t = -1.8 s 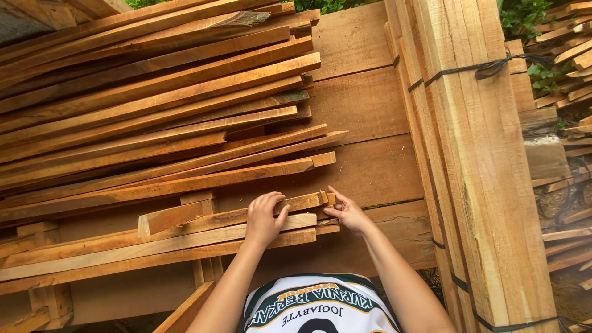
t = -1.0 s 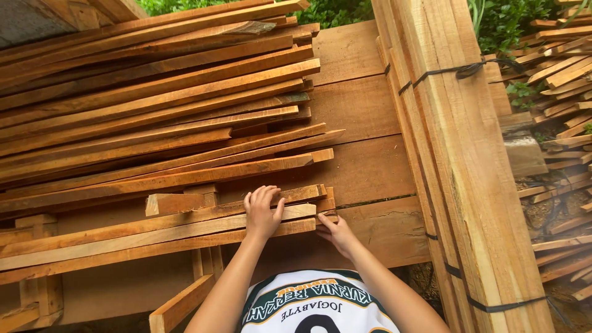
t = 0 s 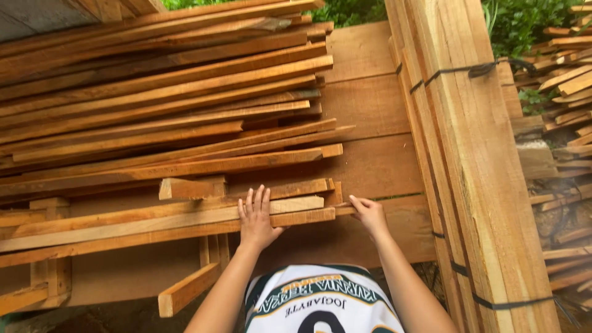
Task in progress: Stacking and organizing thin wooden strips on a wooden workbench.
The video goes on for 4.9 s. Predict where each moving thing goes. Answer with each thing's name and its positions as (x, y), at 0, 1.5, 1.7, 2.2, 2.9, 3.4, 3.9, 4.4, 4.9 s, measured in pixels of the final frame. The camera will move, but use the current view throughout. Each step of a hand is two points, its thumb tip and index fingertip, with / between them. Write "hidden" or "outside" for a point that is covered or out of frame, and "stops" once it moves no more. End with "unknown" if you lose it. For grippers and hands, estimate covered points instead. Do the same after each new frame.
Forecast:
pale wooden strip: (130, 228) (130, 229) (131, 228) (128, 230) (122, 235) (123, 234) (135, 234) (150, 230) (156, 227)
orange wooden strip: (148, 237) (144, 239) (145, 238) (143, 241) (137, 244) (138, 243) (152, 244) (168, 241) (173, 237)
thin brown wooden strip: (344, 210) hidden hidden hidden (338, 213) (338, 213) (355, 216) (393, 210) (401, 207)
left hand: (281, 230)/(268, 190) (281, 232)/(266, 191) (270, 233)/(263, 201) (268, 232)/(264, 205) (268, 234)/(263, 206) (266, 231)/(264, 204) (283, 235)/(283, 206) (304, 228)/(303, 195) (300, 226)/(302, 198)
right hand: (351, 198)/(352, 199) (307, 205)/(317, 204) (307, 206)/(316, 201) (302, 216)/(306, 200) (286, 234)/(282, 199) (289, 230)/(283, 200) (310, 232)/(301, 203) (344, 224)/(338, 194) (357, 226)/(367, 189)

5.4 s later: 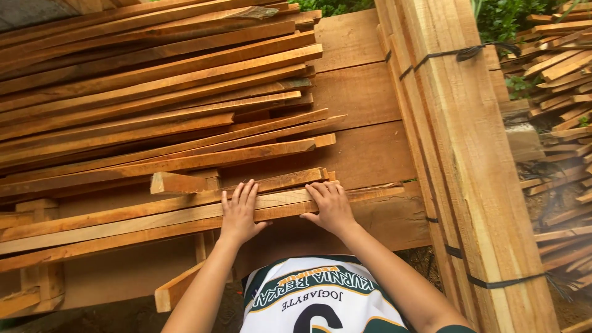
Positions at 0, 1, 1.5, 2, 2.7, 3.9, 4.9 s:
pale wooden strip: (134, 224) (121, 224) stops
orange wooden strip: (148, 235) (138, 232) (138, 232) (138, 232) (137, 233) (107, 242) (99, 239)
long orange-brown wooden strip: (116, 214) (116, 214) (109, 216) (110, 214) (110, 214) (110, 214) (104, 216)
thin brown wooden strip: (375, 193) (375, 193) (375, 193) (375, 193) (375, 193) (321, 206) (310, 202)
left hand: (265, 225)/(256, 185) (271, 224)/(257, 180) (276, 222)/(265, 177) (280, 222)/(272, 178) (272, 223)/(272, 179) (279, 223)/(272, 178) (283, 210)/(273, 174)
right hand: (304, 216)/(306, 186) (319, 163)/(320, 167) (328, 167)/(328, 172) (341, 146)/(333, 156) (360, 148)/(359, 152) (345, 174)/(344, 174) (334, 162)/(329, 163)

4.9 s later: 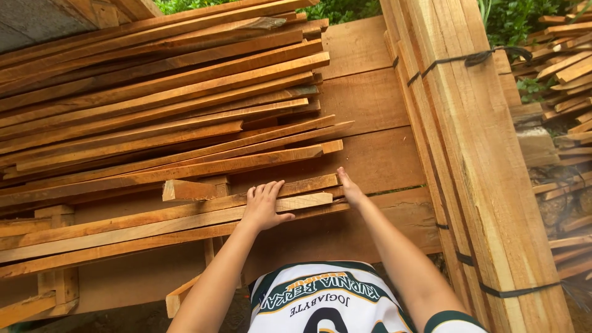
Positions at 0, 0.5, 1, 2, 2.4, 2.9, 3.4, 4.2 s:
pale wooden strip: (134, 230) (134, 230) (134, 230) (145, 229) (147, 228) (145, 233) stops
orange wooden strip: (111, 247) (111, 247) (111, 247) (111, 247) (111, 247) (116, 249) (136, 247) (162, 243)
left hand: (292, 217)/(283, 181) (295, 195)/(290, 184) (301, 193)/(297, 183) (324, 206)/(319, 193) (324, 205)/(320, 191) (283, 226)/(276, 206) (309, 223)/(309, 211) (311, 221)/(301, 179)

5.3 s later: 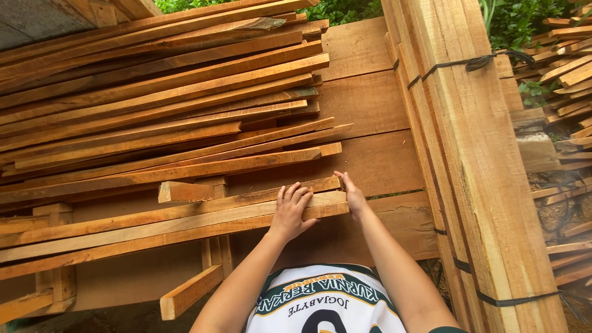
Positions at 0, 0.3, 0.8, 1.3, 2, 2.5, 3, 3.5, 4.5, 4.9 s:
pale wooden strip: (139, 230) (138, 231) (141, 229) (139, 235) (67, 265) (20, 264) (27, 255) (35, 249) (44, 250) (48, 247)
orange wooden strip: (155, 239) (155, 240) (158, 238) (156, 243) (95, 270) (48, 270) (54, 262) (52, 259) (54, 261) (58, 259)
long orange-brown wooden strip: (120, 222) (120, 222) (120, 222) (120, 222) (120, 222) (120, 222) (98, 219) (95, 225) (77, 230) (69, 230)
left hand: (314, 223)/(312, 195) (316, 225)/(307, 186) (305, 225)/(299, 185) (300, 226)/(299, 185) (228, 227)/(225, 212) (86, 268)/(61, 231) (64, 265)/(53, 228) (63, 266)/(58, 228) (67, 263)/(58, 227) (72, 264)/(59, 225)
right hand: (346, 173)/(333, 171) (357, 157)/(338, 158) (350, 161)/(332, 164) (348, 170)/(331, 172) (217, 232)/(213, 222) (101, 262)/(95, 214) (105, 263)/(91, 221) (105, 259)/(87, 225) (99, 264)/(84, 223) (96, 263)/(81, 223)

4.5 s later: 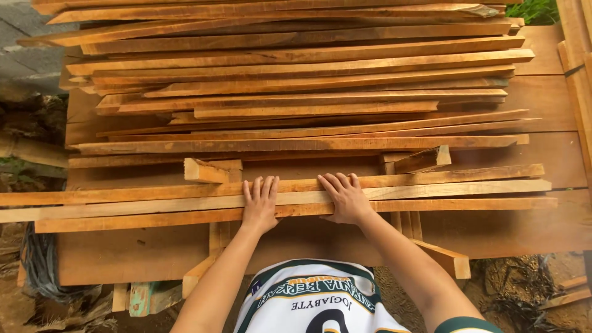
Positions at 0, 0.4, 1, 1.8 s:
pale wooden strip: (278, 199) (276, 197) (264, 199) (251, 202)
orange wooden strip: (301, 210) (302, 209) (285, 211) (277, 212)
long orange-brown wooden strip: (252, 188) (252, 186) (237, 189) (219, 191)
left hand: (271, 218)/(275, 178) (275, 219)/(275, 176) (283, 199)/(287, 207) (300, 211)/(304, 212)
right hand: (327, 220)/(320, 176) (327, 218)/(319, 175) (310, 207)/(317, 186) (305, 189)/(305, 169)

